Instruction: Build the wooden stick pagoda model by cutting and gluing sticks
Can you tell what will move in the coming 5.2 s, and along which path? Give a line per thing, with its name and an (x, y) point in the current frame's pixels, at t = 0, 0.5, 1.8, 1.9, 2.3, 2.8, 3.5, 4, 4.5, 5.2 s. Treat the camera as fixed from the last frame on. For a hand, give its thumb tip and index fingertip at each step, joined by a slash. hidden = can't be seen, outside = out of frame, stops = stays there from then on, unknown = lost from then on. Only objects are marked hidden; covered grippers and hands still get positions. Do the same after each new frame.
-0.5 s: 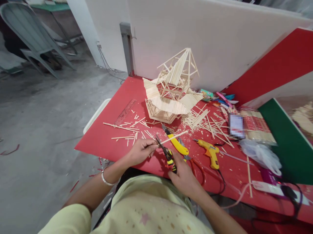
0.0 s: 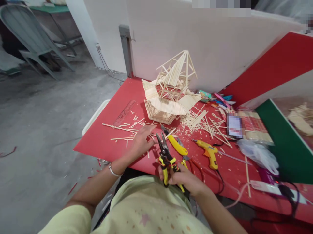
yellow and black cutting pliers: (167, 158) (167, 152) (164, 146) stops
yellow utility knife: (176, 144) (176, 144) (171, 159) (171, 160) (189, 160) (169, 167) (167, 174) (165, 157) (160, 159) (169, 136)
thin wooden stick: (169, 135) (140, 132) (156, 151) (156, 152) (148, 163) (151, 157) (149, 167) (145, 151) (144, 155) (151, 151)
left hand: (157, 140)/(159, 127) (142, 128)/(141, 125) (161, 152)/(161, 159) (161, 153)/(160, 161) (147, 163)/(146, 171) (156, 157)/(157, 165) (152, 170)/(148, 184) (147, 151)/(149, 153) (150, 155)/(151, 163) (154, 152)/(153, 152)
right hand: (172, 183)/(162, 173) (163, 159)/(170, 145) (173, 169)/(173, 156) (172, 170)/(172, 157) (186, 175)/(192, 162) (170, 176)/(169, 161) (174, 181)/(172, 168) (167, 163)/(164, 149) (163, 169)/(160, 155) (171, 145)/(172, 134)

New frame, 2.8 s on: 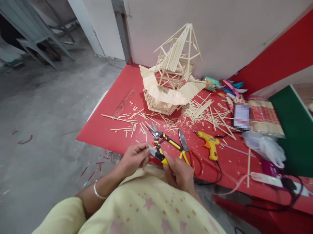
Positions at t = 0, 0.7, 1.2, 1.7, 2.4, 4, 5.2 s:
yellow utility knife: (162, 159) (161, 165) (160, 149) (156, 152) (166, 128) hidden (167, 144)
thin wooden stick: (147, 148) (144, 158) (141, 142) (140, 146) (147, 142) (140, 150) (152, 136)
left hand: (151, 148)/(152, 155) (146, 161)/(142, 173) (142, 143)/(145, 144) (145, 146)/(146, 153) (149, 143)/(149, 143) (138, 154)/(139, 155) (156, 136)/(157, 136)
right hand: (166, 166)/(165, 152) (170, 170)/(168, 159) (163, 154)/(159, 140) (159, 159)/(156, 146) (169, 136)/(170, 125) unknown

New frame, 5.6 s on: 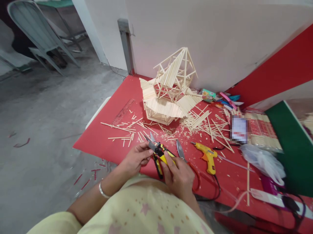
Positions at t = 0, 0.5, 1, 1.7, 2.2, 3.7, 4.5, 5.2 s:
yellow utility knife: (164, 157) (162, 167) (183, 156) (164, 141) (171, 144) stops
thin wooden stick: (149, 148) (146, 157) (130, 160) (152, 135) (171, 119) (180, 83) (179, 81) (178, 81)
left hand: (154, 151)/(154, 149) (152, 160)/(151, 160) (131, 162)/(132, 158) (154, 133)/(153, 130) (170, 109)/(168, 109) (181, 80)/(170, 88) (181, 79)/(174, 87) (180, 81)/(176, 87)
right hand: (165, 164)/(166, 153) (164, 172)/(165, 161) (175, 167)/(179, 153) (160, 147)/(159, 140) (170, 125)/(166, 129) (183, 87)/(183, 75) (186, 78)/(182, 63) (186, 78)/(182, 64)

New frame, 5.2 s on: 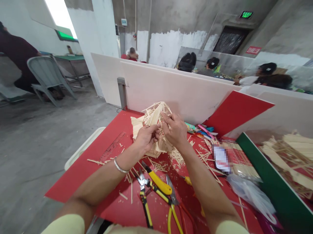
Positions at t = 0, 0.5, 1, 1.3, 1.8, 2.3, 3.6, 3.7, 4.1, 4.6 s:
yellow utility knife: (158, 181) (158, 181) (158, 181) (158, 181) (158, 181) (154, 178) (148, 201) (148, 200) (154, 205) (143, 208)
thin wooden stick: (160, 124) (159, 122) (160, 123) (160, 122) (154, 183) (131, 182) (132, 190) (131, 190) (124, 205) (125, 198)
left hand: (161, 125)/(158, 128) (157, 124)/(157, 127) (160, 125)/(157, 128) (163, 128)/(157, 131) (148, 182)/(148, 182) (134, 181)/(137, 181) (137, 188)/(138, 196) (136, 190)/(136, 200) (120, 206)/(120, 217) (131, 196)/(130, 204)
right hand: (165, 122)/(161, 113) (165, 122)/(161, 112) (165, 122)/(161, 112) (165, 124)/(161, 114) (153, 183)/(150, 189) (150, 195)/(151, 184) (153, 213)/(153, 195) (153, 214)/(152, 195) (159, 220)/(161, 201) (148, 220)/(148, 199)

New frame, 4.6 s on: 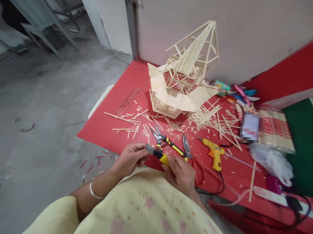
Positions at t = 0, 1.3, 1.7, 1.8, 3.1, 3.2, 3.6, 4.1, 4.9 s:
yellow utility knife: (163, 158) (190, 146) stops
thin wooden stick: (146, 149) (181, 120) (202, 75) (198, 77) (199, 57) (199, 58) (198, 60) (200, 57) (198, 58)
left hand: (152, 148)/(150, 154) (191, 103)/(186, 102) (200, 77)/(195, 81) (200, 74)/(195, 81) (196, 71)/(196, 72) (195, 72)/(195, 72) (192, 67)/(196, 72) (194, 71)/(193, 72) (197, 74)/(193, 76)
right hand: (166, 166)/(168, 152) (177, 133)/(172, 132) (199, 82)/(190, 90) (197, 79)/(189, 89) (208, 38)/(220, 44) (208, 36)/(220, 42) (208, 33)/(219, 38) (208, 33)/(217, 38) (208, 37)/(215, 37)

